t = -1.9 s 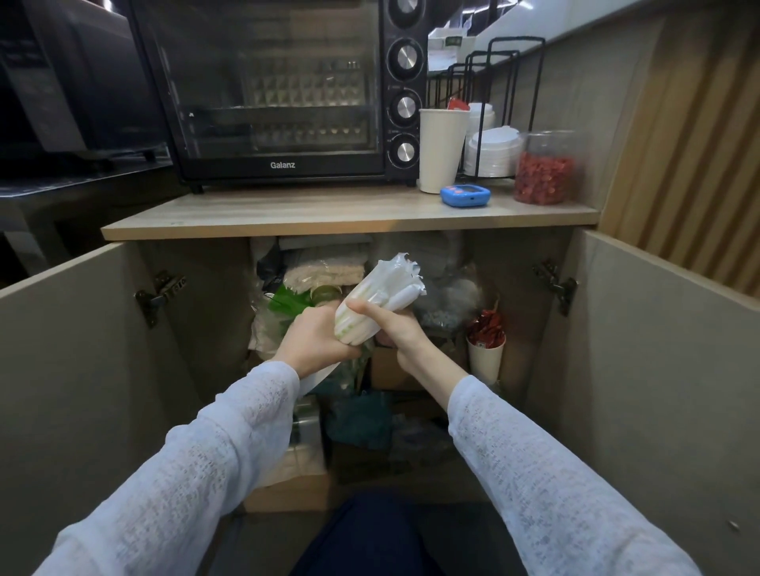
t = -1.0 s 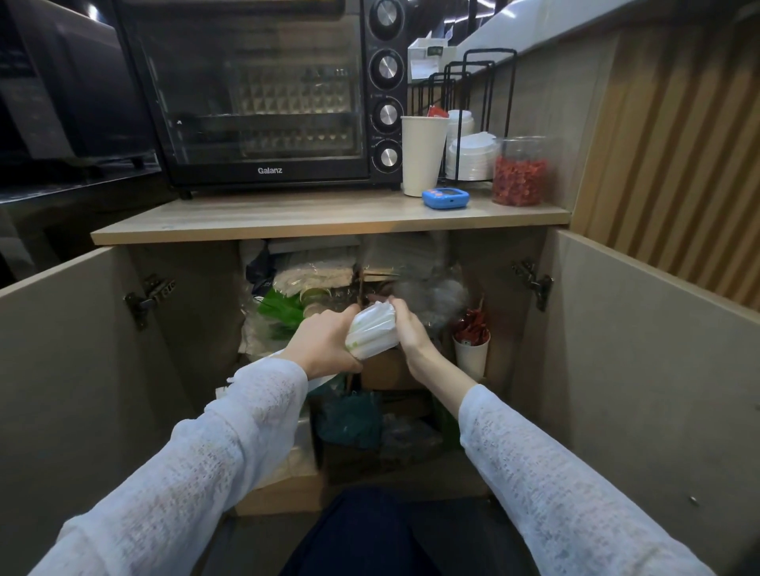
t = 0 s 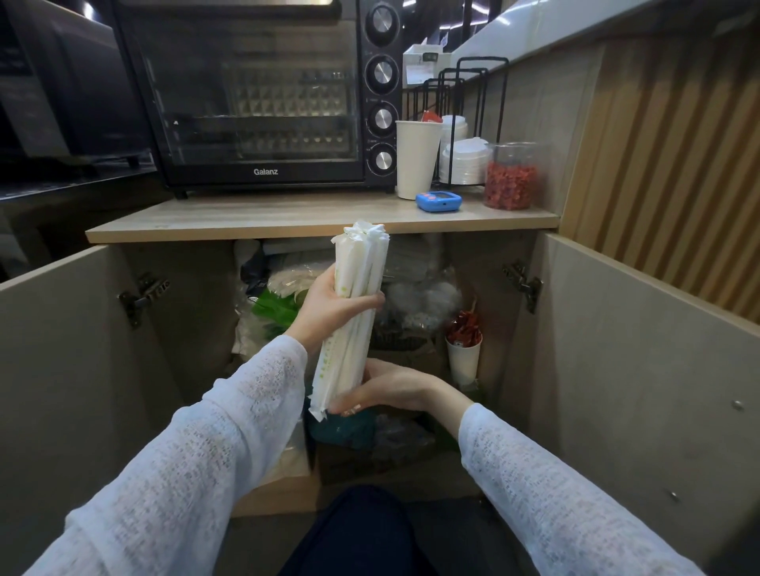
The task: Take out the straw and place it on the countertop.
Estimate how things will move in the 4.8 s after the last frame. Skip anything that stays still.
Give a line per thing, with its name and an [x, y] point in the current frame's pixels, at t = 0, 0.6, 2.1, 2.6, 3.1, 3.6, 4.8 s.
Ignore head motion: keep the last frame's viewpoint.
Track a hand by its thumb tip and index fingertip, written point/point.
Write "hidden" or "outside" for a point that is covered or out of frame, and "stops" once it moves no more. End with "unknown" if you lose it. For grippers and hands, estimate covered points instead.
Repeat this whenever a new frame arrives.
bundle of white paper-wrapped straws: [350, 318] [367, 299] outside outside outside outside outside
left hand: [383, 300]/[368, 273] [394, 277]/[387, 257] outside outside outside outside outside
right hand: [334, 410]/[323, 375] [356, 385]/[345, 349] outside outside outside outside outside

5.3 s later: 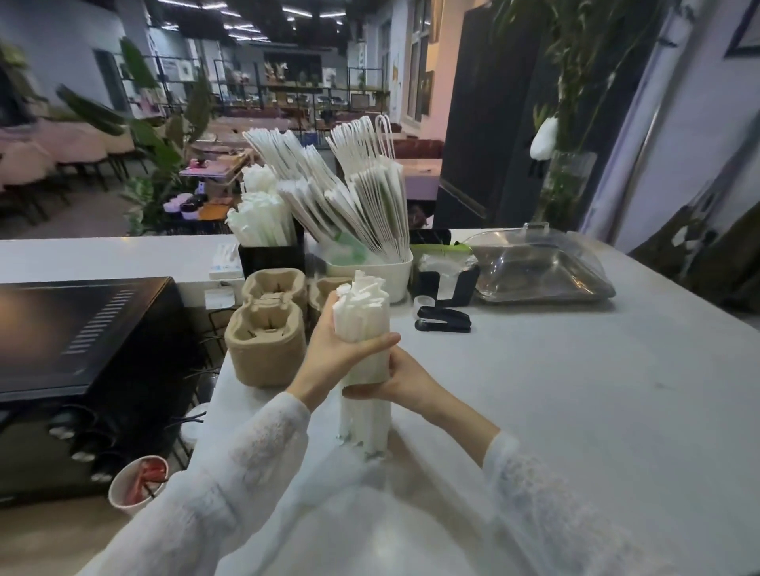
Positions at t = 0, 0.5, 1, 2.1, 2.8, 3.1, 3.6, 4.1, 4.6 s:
bundle of white paper-wrapped straws: [365, 366] [357, 350] [353, 316] [290, 170] [270, 169] [268, 182] [263, 195] [268, 204] [265, 209]
left hand: [398, 340]/[369, 296] [389, 319]/[372, 296] [383, 281]/[364, 266] [299, 153]/[283, 131] [276, 156]/[264, 132] [276, 175]/[263, 155] [272, 190]/[262, 171] [279, 206]/[261, 184] [282, 207]/[264, 193]
right hand: [343, 391]/[349, 344] [340, 377]/[338, 337] [327, 332]/[332, 299] [260, 172]/[270, 174] [253, 178]/[260, 177] [250, 192]/[260, 196] [254, 211]/[268, 179] [255, 176]/[236, 157] [246, 171]/[233, 168]

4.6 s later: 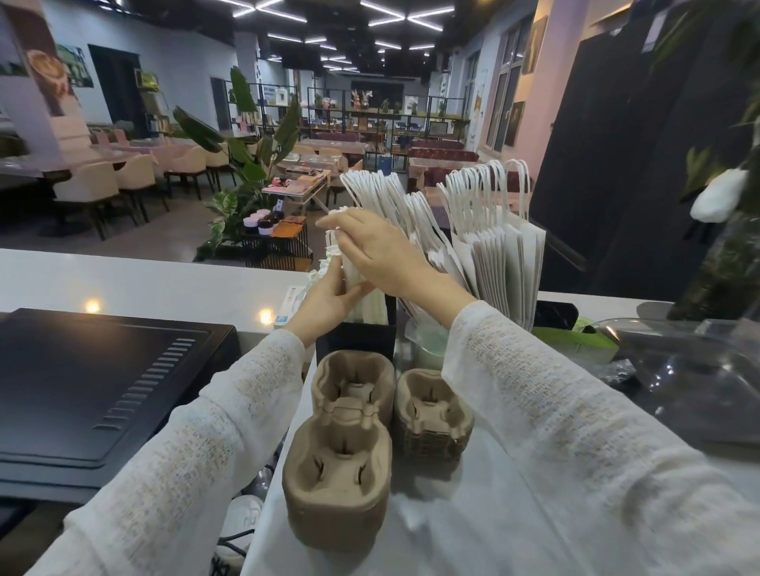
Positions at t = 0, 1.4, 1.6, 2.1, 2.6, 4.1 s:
bundle of white paper-wrapped straws: [356, 279] [342, 296] [342, 295] [339, 295] [352, 292] [360, 292]
left hand: [380, 280]/[356, 252] [356, 309]/[333, 256] [355, 309]/[332, 258] [353, 311]/[328, 257] [360, 310]/[343, 254] [385, 301]/[372, 255]
right hand: [342, 231]/[325, 224] [335, 276]/[332, 255] [337, 279]/[334, 255] [335, 279]/[335, 253] [370, 289]/[353, 267] [384, 295]/[367, 270]

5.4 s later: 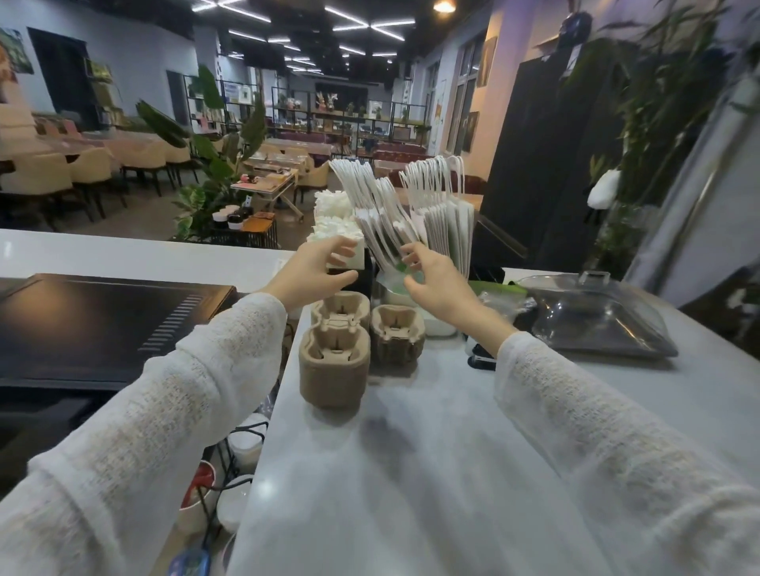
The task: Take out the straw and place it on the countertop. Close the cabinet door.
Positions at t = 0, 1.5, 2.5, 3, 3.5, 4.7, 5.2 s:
left hand: [355, 274]/[355, 247] outside outside outside outside outside outside
right hand: [405, 279]/[401, 251] outside outside outside outside outside outside

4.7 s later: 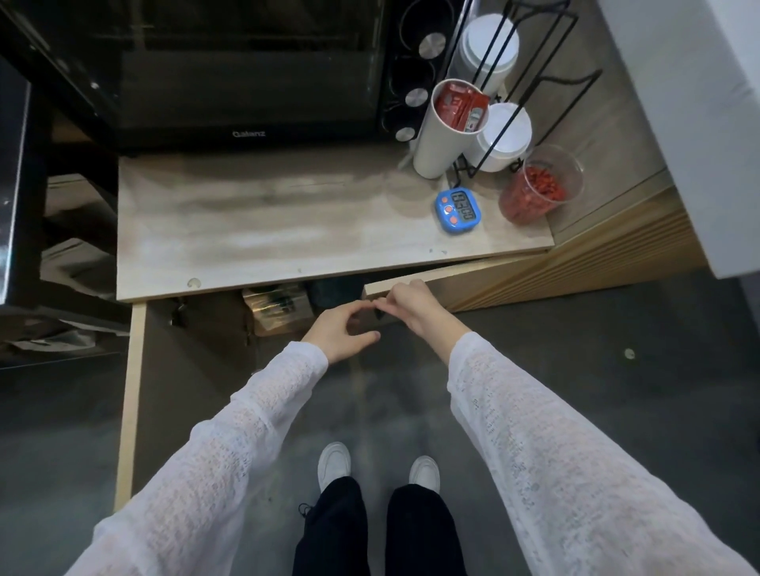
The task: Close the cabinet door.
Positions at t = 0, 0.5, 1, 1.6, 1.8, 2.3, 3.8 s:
wooden cabinet door: [176, 386] [176, 386] [168, 398] [188, 391] [204, 389] [251, 352] [223, 313]
left hand: [377, 335]/[376, 305] [344, 346]/[338, 313] [195, 420]/[172, 394] [185, 502]/[142, 489] [222, 487]/[176, 468] [330, 397]/[308, 368] [301, 296]/[299, 285]
right hand: [392, 301]/[400, 290] [362, 309]/[374, 292] [254, 406]/[261, 388] [203, 482]/[213, 458] [235, 485]/[234, 447] [333, 387]/[333, 360] [353, 303]/[361, 283]

